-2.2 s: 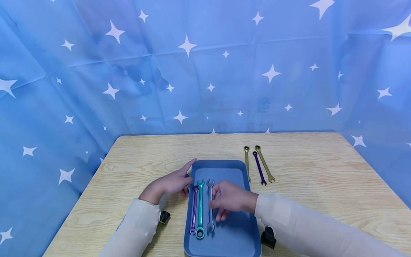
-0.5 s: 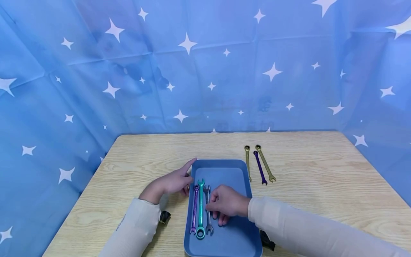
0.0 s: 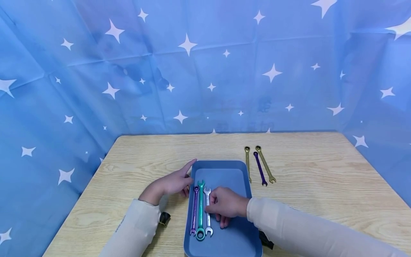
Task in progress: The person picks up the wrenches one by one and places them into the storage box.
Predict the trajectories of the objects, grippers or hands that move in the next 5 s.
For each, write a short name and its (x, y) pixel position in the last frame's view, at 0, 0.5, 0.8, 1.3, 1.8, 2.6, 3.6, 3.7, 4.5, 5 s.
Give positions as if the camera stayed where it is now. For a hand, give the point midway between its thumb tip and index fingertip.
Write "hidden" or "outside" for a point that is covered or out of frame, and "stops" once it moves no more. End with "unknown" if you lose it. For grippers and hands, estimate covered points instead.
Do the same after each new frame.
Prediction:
right hand: (213, 211) (216, 211) (222, 205) (240, 184) (258, 169) (265, 164) (266, 170) stops

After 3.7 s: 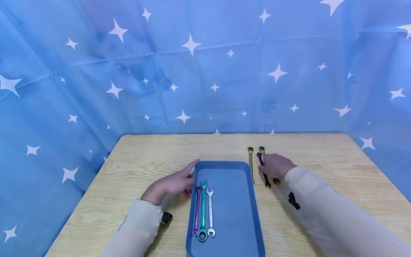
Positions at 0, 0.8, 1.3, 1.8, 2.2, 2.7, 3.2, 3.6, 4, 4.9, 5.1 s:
dark purple wrench: (263, 170) (263, 171) (266, 172) (267, 172) (269, 170) (266, 168) (260, 168) (250, 170) (240, 177) (224, 195) (222, 197)
right hand: (269, 171) (267, 172) (270, 172) (271, 173) (275, 170) (273, 166) (267, 168) (255, 171) (246, 177) (230, 194) (228, 196)

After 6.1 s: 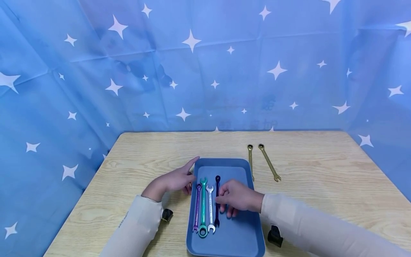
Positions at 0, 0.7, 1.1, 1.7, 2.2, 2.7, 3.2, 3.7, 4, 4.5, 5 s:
right hand: (222, 203) (222, 203) (222, 202) (222, 203) (229, 183) (245, 169) (264, 162) (270, 161) stops

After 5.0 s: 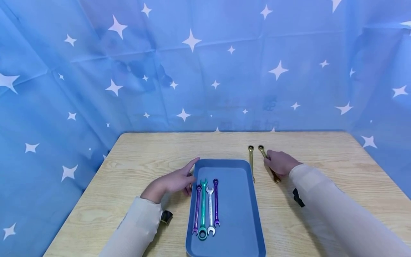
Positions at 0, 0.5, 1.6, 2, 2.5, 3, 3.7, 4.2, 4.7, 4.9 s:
larger gold wrench: (269, 164) (269, 164) (271, 163) (272, 164) (271, 164) (266, 163) (253, 170) (244, 174) (236, 179) (235, 180)
right hand: (272, 163) (273, 162) (273, 163) (275, 163) (274, 163) (269, 162) (255, 168) (244, 165) (238, 170) (237, 171)

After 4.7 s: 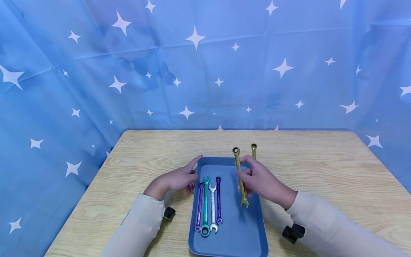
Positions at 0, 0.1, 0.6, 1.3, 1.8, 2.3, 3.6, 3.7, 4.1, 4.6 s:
larger gold wrench: (240, 178) (238, 179) (232, 183) (226, 191) (227, 193) (226, 195) (224, 199) stops
right hand: (241, 168) (240, 170) (234, 177) (228, 186) (229, 189) (229, 191) (227, 198) stops

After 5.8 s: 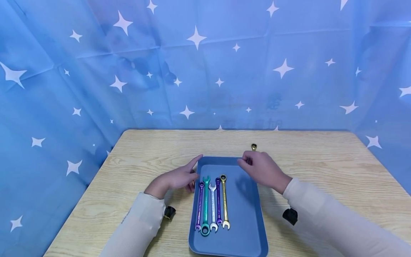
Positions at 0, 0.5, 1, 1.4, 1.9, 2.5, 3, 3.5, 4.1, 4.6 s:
right hand: (247, 166) (262, 157) (263, 158) (264, 159) (262, 162) stops

